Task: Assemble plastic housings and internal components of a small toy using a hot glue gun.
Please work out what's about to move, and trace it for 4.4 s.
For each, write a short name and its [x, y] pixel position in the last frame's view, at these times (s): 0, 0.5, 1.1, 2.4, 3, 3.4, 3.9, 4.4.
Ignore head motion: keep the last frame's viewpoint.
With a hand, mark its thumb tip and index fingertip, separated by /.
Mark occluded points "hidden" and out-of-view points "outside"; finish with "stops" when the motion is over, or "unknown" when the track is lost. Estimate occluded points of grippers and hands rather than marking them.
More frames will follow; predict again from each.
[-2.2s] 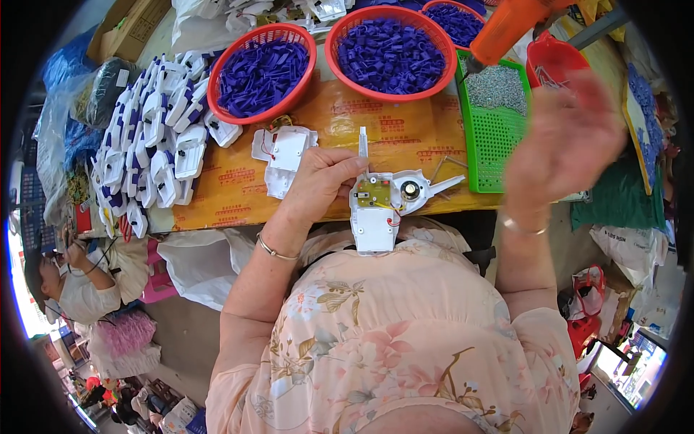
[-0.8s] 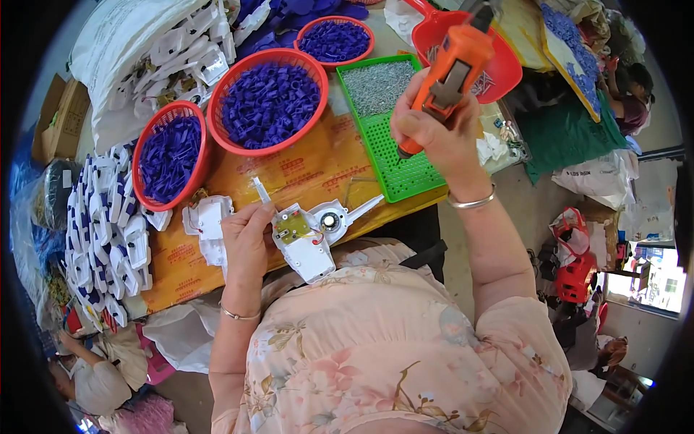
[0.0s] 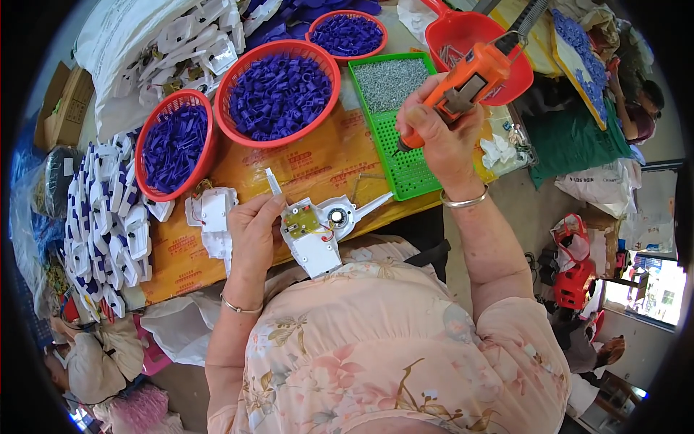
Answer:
orange electric screwdriver: [458, 93] [466, 93] [363, 139] [329, 147] [431, 45] outside stops
white toy back shell with circuit board: [310, 237] [309, 236] [314, 236] [307, 250] [310, 243] [287, 228] [271, 233] [280, 238]
white toy front shell with speaker: [336, 218] [336, 218] hidden hidden [340, 215] [312, 217] [289, 192] [322, 199]
left hand: [279, 198]/[289, 206] [278, 196]/[289, 204] [285, 192]/[296, 207] [293, 190]/[306, 192] [304, 229]/[307, 201] [279, 221]/[275, 192] [256, 222]/[248, 191] [262, 220]/[262, 191]
right hand: [401, 110]/[419, 110] [409, 111]/[424, 100] [284, 261]/[282, 161] [251, 234]/[263, 192] [401, 123]/[420, 56] [344, 243]/[349, 240] [301, 217]/[289, 200] [302, 229]/[284, 193]

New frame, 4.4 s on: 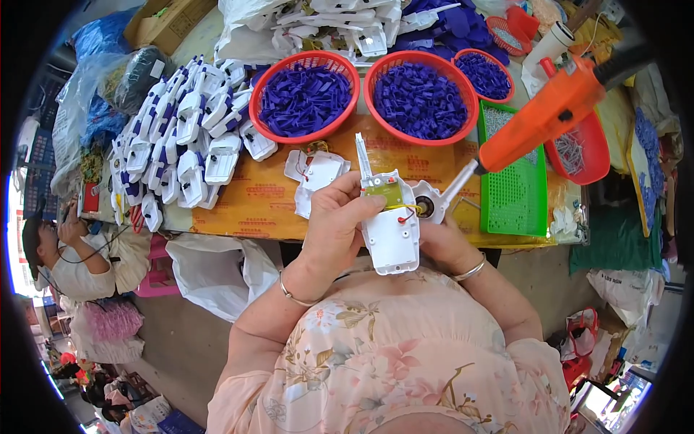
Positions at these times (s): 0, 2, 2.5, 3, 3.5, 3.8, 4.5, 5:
white toy front shell with speaker: [426, 205] [427, 220] [427, 222] [432, 224] [436, 221] [437, 221] [437, 222] [436, 197]
small purple knob: hidden hidden hidden [412, 151] [398, 184] [401, 188] [394, 183] [384, 172]
left hand: [381, 200]/[388, 175] [378, 193]/[384, 179] [379, 197]/[387, 184] [386, 198]/[393, 187] [390, 203]/[397, 192] [394, 203]/[400, 195] [391, 204]/[398, 189] [384, 191]/[392, 181]
right hand: [400, 224]/[392, 186] [430, 130]/[435, 121] [429, 128]/[427, 122] [420, 149]/[408, 146] [406, 178]/[397, 176] [406, 183]/[398, 181] [411, 189]/[404, 172] [437, 217]/[444, 216]

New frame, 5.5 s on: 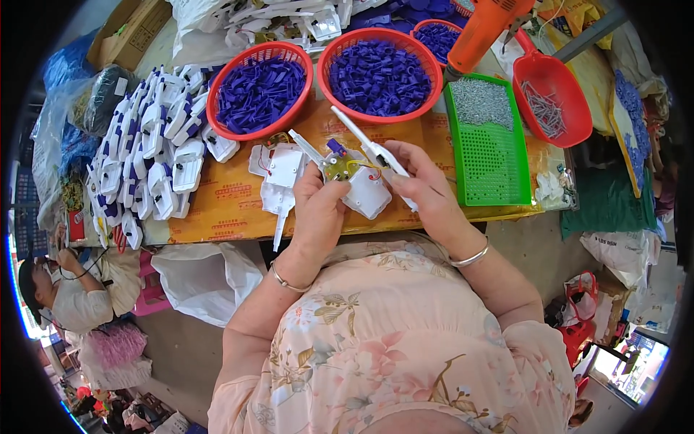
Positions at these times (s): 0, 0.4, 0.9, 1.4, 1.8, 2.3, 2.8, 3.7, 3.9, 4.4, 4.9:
white toy back shell with circuit board: [359, 184] [353, 193] [360, 190] [371, 191] [369, 190] [385, 172] [385, 174] [379, 170] [378, 170] [374, 177] [373, 178]
white toy front shell with speaker: [388, 165] [376, 181] [366, 178] [377, 185] [378, 184] [404, 167] [404, 171] [398, 165] [397, 165] [392, 170] [387, 170]
small purple knob: [335, 146] [339, 150] [345, 142] [353, 150] [356, 152] [389, 132] [387, 136] [382, 129] [380, 129] [372, 133] [368, 131]
flat purple side button: hidden hidden hidden hidden hidden hidden hidden [363, 200] [363, 199] [355, 182] [355, 176]
left hand: [346, 181]/[348, 150] [339, 169]/[348, 157] [351, 178]/[352, 152] [348, 195]/[353, 151] [353, 196]/[356, 154] [258, 93]/[263, 89] [289, 92]/[288, 87] [360, 209]/[366, 190] [360, 208]/[362, 195] [356, 185]/[358, 176] [354, 178]/[352, 175]
right hand: [395, 177]/[385, 149] [372, 213]/[379, 159] [357, 210]/[374, 151] [361, 208]/[386, 154] [363, 210]/[383, 154] [382, 192]/[406, 139] [381, 196]/[402, 145] [377, 191]/[399, 140] [378, 192]/[397, 142] [379, 197]/[394, 144] [377, 200]/[390, 144]

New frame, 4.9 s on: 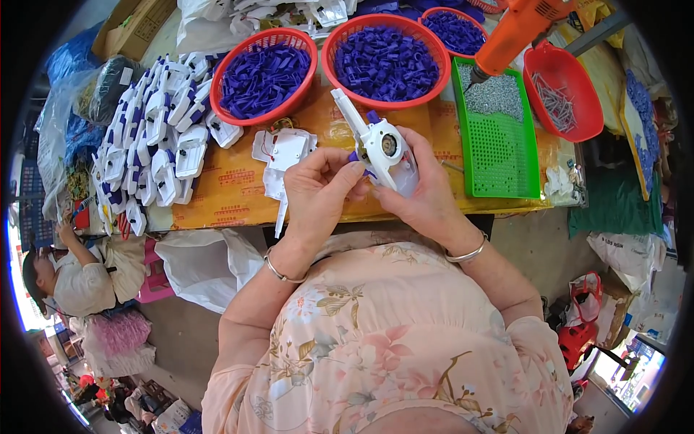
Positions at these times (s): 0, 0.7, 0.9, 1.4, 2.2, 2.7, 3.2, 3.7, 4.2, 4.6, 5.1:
white toy back shell with circuit board: [377, 165] [377, 165] [378, 165] [382, 169] [372, 170] [368, 173] [367, 174] [365, 175] [369, 174] stops
small purple knob: [373, 117] [372, 118] [374, 117] [374, 121] [361, 126] [357, 131] [355, 134] [353, 133] [358, 132] [355, 129] [350, 139]
flat purple side button: [359, 163] [360, 160] [360, 158] [360, 159] [357, 169] hidden hidden hidden [354, 172] [350, 169] [352, 180]
left hand: [358, 164]/[356, 161] [364, 163]/[358, 163] [366, 166]/[358, 163] [368, 169]/[358, 150] [368, 175]/[369, 137] [360, 169]/[359, 153] [355, 166]/[358, 159] [355, 165]/[358, 159] [361, 176]/[360, 162] [363, 177]/[361, 156] [364, 188]/[361, 146]

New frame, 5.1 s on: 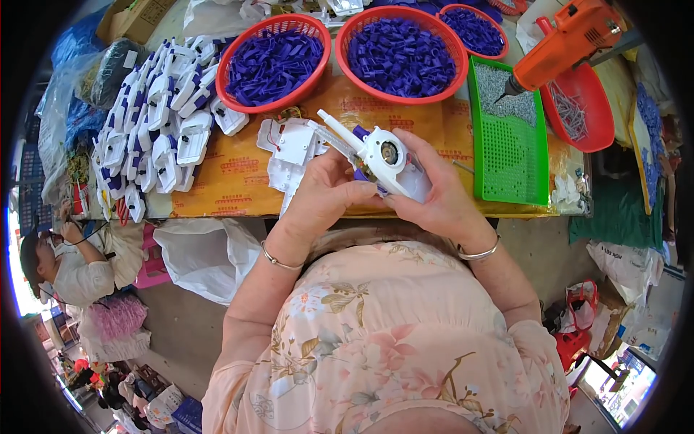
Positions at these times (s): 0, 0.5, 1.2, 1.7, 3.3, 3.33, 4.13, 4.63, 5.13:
white toy back shell with circuit board: [380, 174] [379, 176] [384, 173] [387, 176] [389, 180] [389, 180] [381, 178] [383, 158] [375, 155]
white toy front shell with speaker: [396, 165] [394, 166] [400, 164] [398, 167] [392, 172] [393, 172] [384, 170] [382, 172] [371, 169]
small purple knob: [360, 132] [357, 133] [364, 131] [365, 131] [363, 136] [363, 136] [355, 139] [334, 146] [318, 149]
left hand: [372, 184]/[371, 140] [372, 186]/[367, 139] [376, 186]/[370, 141] [377, 183]/[365, 132] [377, 191]/[368, 137] [377, 191]/[368, 137] [377, 184]/[364, 141] [368, 189]/[358, 142] [362, 189]/[341, 133]
right hand: [394, 196]/[397, 133] [391, 201]/[398, 134] [395, 194]/[411, 135] [395, 197]/[410, 137] [398, 203]/[409, 144] [398, 203]/[408, 144] [392, 201]/[399, 144] [414, 191]/[413, 159] [403, 181]/[399, 162]

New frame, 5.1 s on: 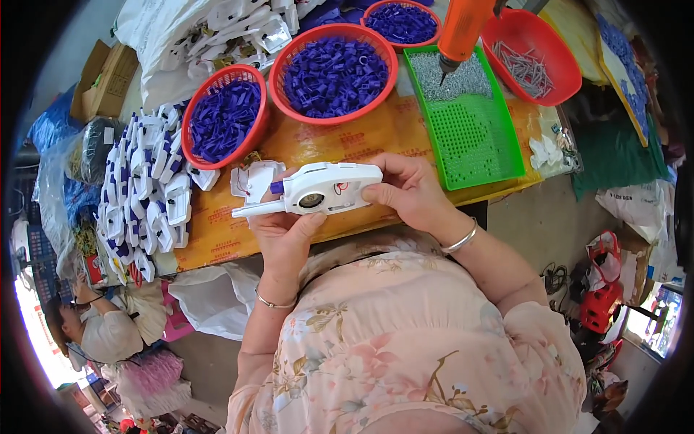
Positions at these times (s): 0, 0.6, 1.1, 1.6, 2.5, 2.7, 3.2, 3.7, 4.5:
white toy back shell with circuit board: [330, 178] [349, 190] [358, 172] [349, 180] [342, 222] [337, 237] [344, 237] [351, 245] [347, 254]
white toy front shell with speaker: [330, 192] [353, 199] [369, 170] [358, 179] [345, 218] [338, 233] [344, 233] [352, 240] [355, 252]
small purple knob: [276, 188] [334, 194] [382, 118] [379, 134] [345, 179] [342, 194] [345, 188] [359, 195] [367, 210]
flat purple side button: hidden hidden [344, 149] [337, 156] [316, 209] [311, 222] [316, 223] [324, 230] hidden
left hand: [324, 214]/[295, 167] [336, 216]/[323, 182] [355, 219]/[329, 152] [351, 223]/[348, 203] [319, 160]/[324, 160] [321, 166]/[325, 174] [321, 165]/[326, 169] [339, 169]/[343, 169] [353, 186]/[357, 182]
right hand: [363, 195]/[356, 178] [350, 218]/[333, 167] [377, 141]/[366, 138] [368, 163]/[359, 146] [436, 87]/[435, 69] [428, 24]/[430, 22] [417, 21]/[425, 17] [504, 86]/[500, 66] [347, 155]/[343, 155]

